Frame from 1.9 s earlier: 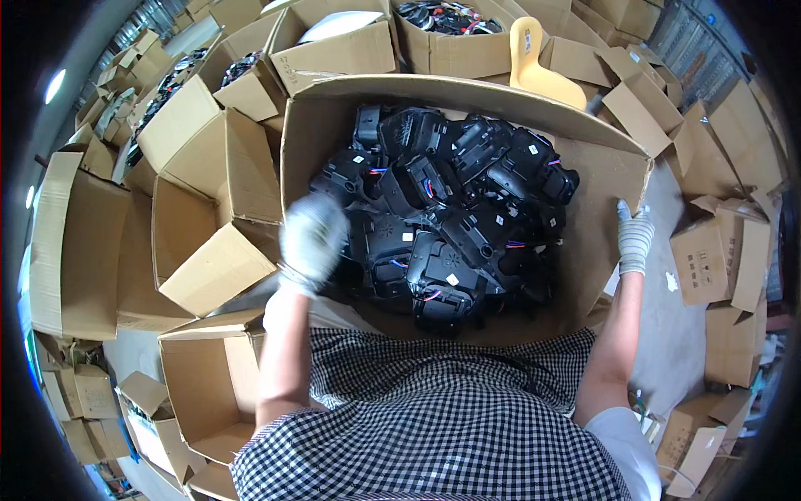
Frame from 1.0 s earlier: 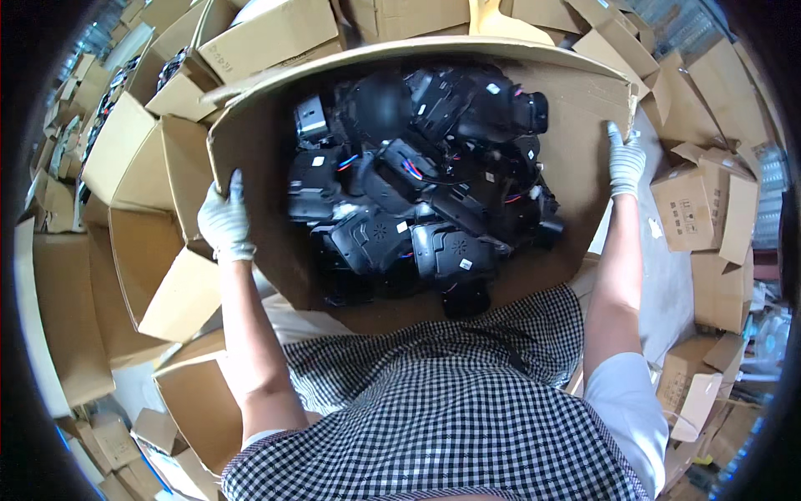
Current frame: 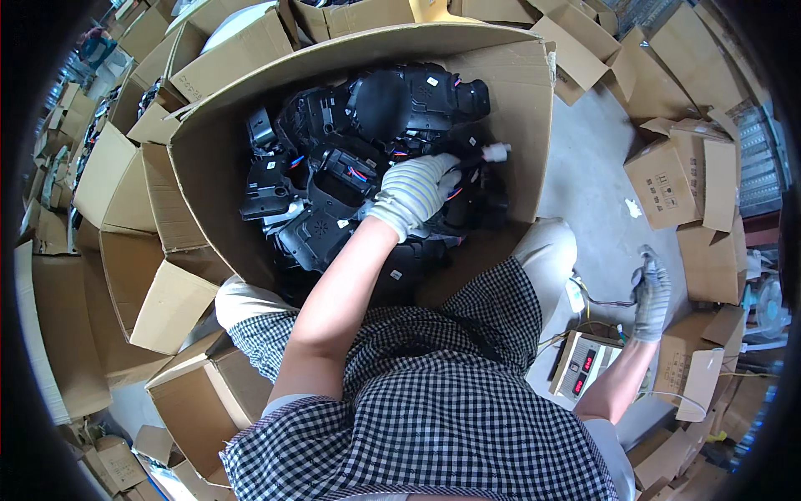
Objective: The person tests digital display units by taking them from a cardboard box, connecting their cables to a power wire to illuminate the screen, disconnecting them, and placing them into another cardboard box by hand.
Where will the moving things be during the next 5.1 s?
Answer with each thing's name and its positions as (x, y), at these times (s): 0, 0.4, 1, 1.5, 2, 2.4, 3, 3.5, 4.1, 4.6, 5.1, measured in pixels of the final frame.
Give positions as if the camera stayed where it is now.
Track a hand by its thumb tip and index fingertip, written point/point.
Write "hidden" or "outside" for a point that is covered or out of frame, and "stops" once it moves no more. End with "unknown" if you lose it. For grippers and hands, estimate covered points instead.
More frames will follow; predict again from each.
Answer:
smaller open cardboard box: (210, 403) (210, 403) (210, 403) (210, 403) (210, 403) (210, 403) (210, 403) (210, 403) (211, 429) (217, 423) (207, 369)
power wire with white connector: (645, 257) (451, 236) (414, 257) (405, 270) (397, 309) (348, 339) (310, 380) (310, 376) (319, 366) (319, 353) (332, 333)
black digital display unit: (344, 178) (345, 173) (347, 172) (350, 171) (364, 168) (286, 205) (227, 308) (224, 311) (189, 370) (226, 385) hidden
left hand: (452, 182)/(448, 170) (416, 256)/(419, 224) (401, 276)/(401, 246) (400, 284)/(403, 269) (361, 216)/(360, 214) (224, 273)/(237, 260) (207, 360)/(212, 332) (211, 360)/(215, 332) (208, 401)/(199, 384) (237, 373)/(224, 374) (186, 218)/(181, 209)
right hand: (647, 258)/(647, 248) (477, 237)/(461, 225) (430, 247)/(402, 236) (405, 269)/(386, 251) (406, 322)/(411, 321) (351, 338)/(360, 338) (328, 370)/(295, 386) (307, 376)/(330, 374) (317, 369)/(339, 371) (320, 359)/(339, 358) (333, 333)/(354, 339)

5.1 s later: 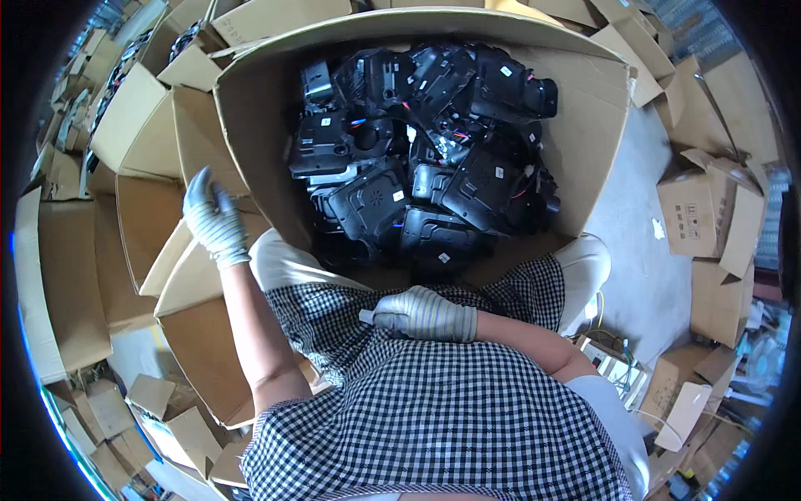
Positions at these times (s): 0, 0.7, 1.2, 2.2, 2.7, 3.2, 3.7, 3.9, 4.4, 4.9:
power wire with white connector: (368, 317) (450, 252) (431, 203) (401, 292) (384, 348) (350, 367) (343, 361) (333, 366) (365, 338) (404, 322)
black digital display unit: (372, 204) (375, 201) (368, 157) (383, 157) (289, 232) (238, 284) (237, 288) (228, 331) (243, 335) (260, 339)
left hand: (216, 179)/(211, 168) (401, 122)/(395, 122) (411, 229)/(427, 180) (409, 206)/(405, 208) (252, 297)/(258, 258) (234, 353)/(234, 320) (229, 350)/(231, 326) (220, 350)/(219, 339) (286, 225)/(284, 211) (528, 193)/(529, 180)
right hand: (371, 318)/(388, 325) (454, 256)/(445, 266) (437, 215)/(433, 209) (411, 300)/(402, 296) (389, 349)/(399, 342) (355, 366)/(366, 356) (346, 360)/(360, 351) (334, 372)/(359, 356) (366, 343)/(386, 336) (444, 324)/(431, 310)

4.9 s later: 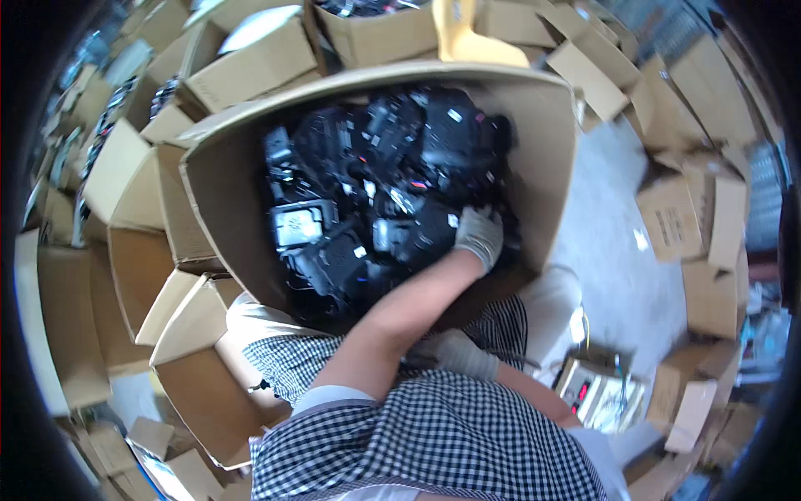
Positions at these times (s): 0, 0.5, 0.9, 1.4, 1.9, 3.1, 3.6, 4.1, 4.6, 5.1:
power wire with white connector: (376, 365) (412, 347) (371, 319) (345, 350) (358, 356) (318, 403) (311, 409) (319, 399) (343, 380) (408, 362)
black digital display unit: (252, 383) (270, 387) (270, 387) (270, 387) (270, 387) hidden hidden hidden hidden hidden
black digital display unit: (438, 228) (400, 236) (322, 222) (316, 258) (323, 249) (239, 318) (237, 343) (240, 378) hidden hidden
left hand: (492, 229)/(493, 216) (348, 195)/(364, 153) (305, 328)/(327, 278) (316, 354)/(342, 341) (347, 346)/(359, 349) (221, 379)/(223, 351) (224, 383)/(222, 359) (240, 389)/(236, 378) (285, 289)/(282, 275) (456, 249)/(455, 246)
right hand: (416, 363)/(404, 351) (422, 352)/(411, 346) (379, 326)/(371, 330) (351, 357)/(356, 345) (373, 354)/(380, 347) (322, 401)/(324, 398) (313, 408)/(326, 402) (318, 403)/(339, 395) (349, 384)/(366, 377) (413, 374)/(416, 367)

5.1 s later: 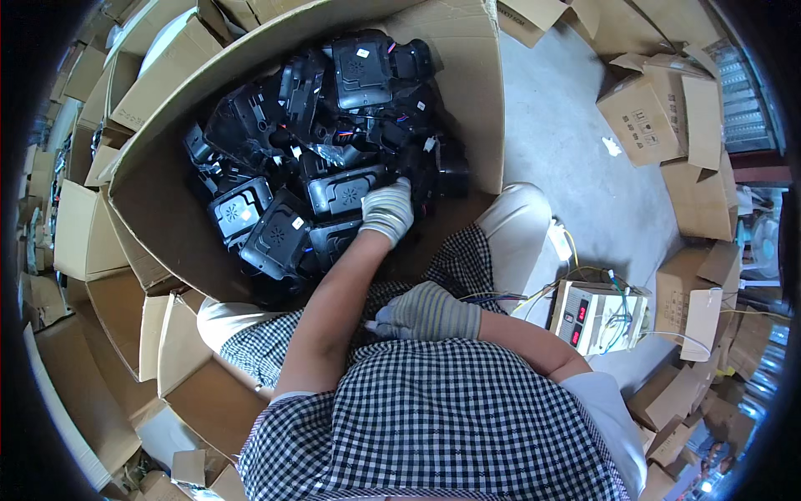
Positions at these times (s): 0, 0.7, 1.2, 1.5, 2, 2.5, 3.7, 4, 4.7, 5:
power wire with white connector: (372, 326) (374, 291) (321, 309) (326, 332) (371, 290) (283, 222) (312, 289) (339, 286) (346, 277) (343, 250)
black digital display unit: (347, 190) (314, 201) (279, 250) (278, 249) (306, 242) (283, 294) (216, 391) hidden hidden hidden
black digital display unit: (242, 210) (242, 210) (242, 210) (242, 210) (242, 210) (242, 210) (242, 210) (242, 210) (242, 210) (222, 241)
left hand: (402, 192)/(401, 189) (243, 277)/(263, 220) (316, 324)/(314, 299) (331, 350)/(335, 333) (285, 263)/(278, 261) (226, 322)/(245, 299) (217, 401)/(214, 388) (232, 366)/(235, 360) (292, 208)/(289, 204) (257, 204)/(251, 189)
right hand: (379, 337)/(384, 328) (383, 296)/(378, 295) (325, 310)/(334, 317) (321, 332)/(342, 343) (389, 289)/(381, 299) (290, 216)/(294, 234) (313, 293)/(328, 293) (336, 294)/(357, 293) (361, 285)/(343, 284) (348, 258)/(352, 261)

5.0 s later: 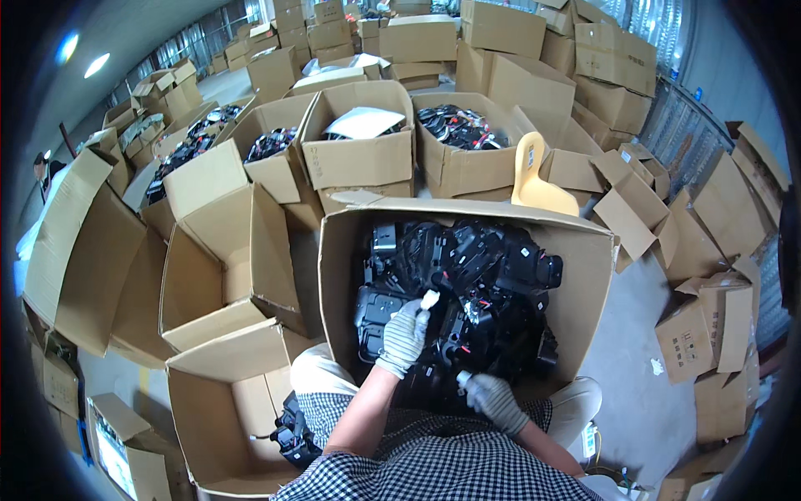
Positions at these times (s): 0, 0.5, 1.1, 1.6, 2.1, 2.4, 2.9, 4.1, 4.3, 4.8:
power wire with white connector: (464, 378) (441, 355) (422, 406) (400, 427) (391, 451) (364, 451) (356, 446) (457, 399) (482, 377) (460, 390)
black digital display unit: (382, 319) (374, 331) (382, 337) (384, 328) (305, 355) (271, 379) (282, 407) hidden hidden hidden
black digital display unit: hidden hidden hidden hidden hidden hidden hidden (452, 341) (445, 302) (407, 338)
left hand: (428, 315)/(426, 302) (416, 361)/(429, 356) (413, 400)/(421, 398) (387, 364)/(383, 360) (311, 378)/(297, 359) (248, 416)/(254, 390) (277, 416)/(278, 400) (426, 283)/(440, 285) (457, 339)/(456, 322) (446, 393)/(448, 375)
right hand: (467, 384)/(463, 389) (446, 357)/(451, 363) (419, 409)/(421, 419) (401, 427)/(419, 439) (397, 452)/(398, 449) (375, 450)/(369, 448) (360, 450)/(384, 450) (464, 403)/(458, 404) (490, 381)/(478, 387) (472, 385)/(460, 403)

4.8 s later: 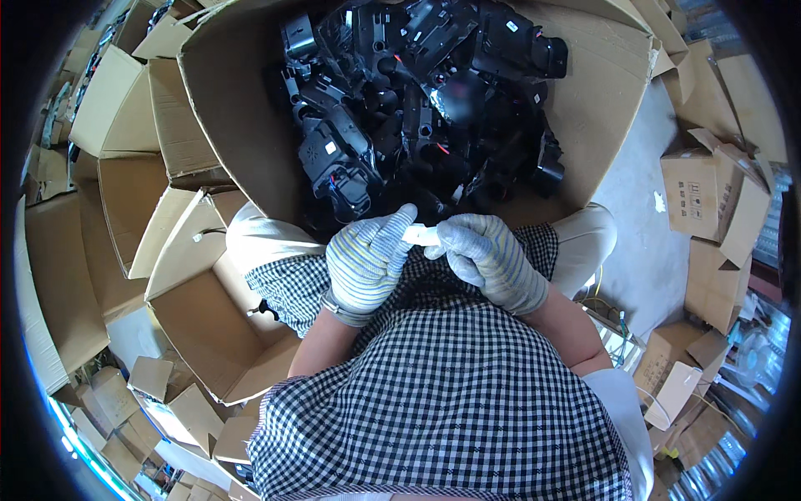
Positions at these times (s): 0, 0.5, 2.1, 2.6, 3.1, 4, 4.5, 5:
power wire with white connector: (428, 237) (418, 241) (342, 308) (347, 301) (381, 280) (439, 246) (402, 218) (429, 288)
black digital display unit: (338, 163) (333, 163) (224, 255) (222, 249) (244, 278) hidden hidden hidden
black digital display unit: hidden hidden hidden hidden (336, 206) (415, 183) (363, 182) (375, 193)
left hand: (412, 236)/(410, 208) (409, 247)/(403, 224) (214, 317)/(214, 279) (211, 310)/(213, 277) (239, 304)/(240, 295) (386, 165)/(396, 142) (384, 226)/(375, 169) (420, 301)/(424, 281)
right hand: (445, 229)/(431, 255) (427, 235)/(427, 237) (343, 314)/(359, 305) (350, 309)/(361, 304) (381, 288)/(402, 287) (445, 248)/(447, 255) (419, 224)/(408, 232) (439, 285)/(450, 272)

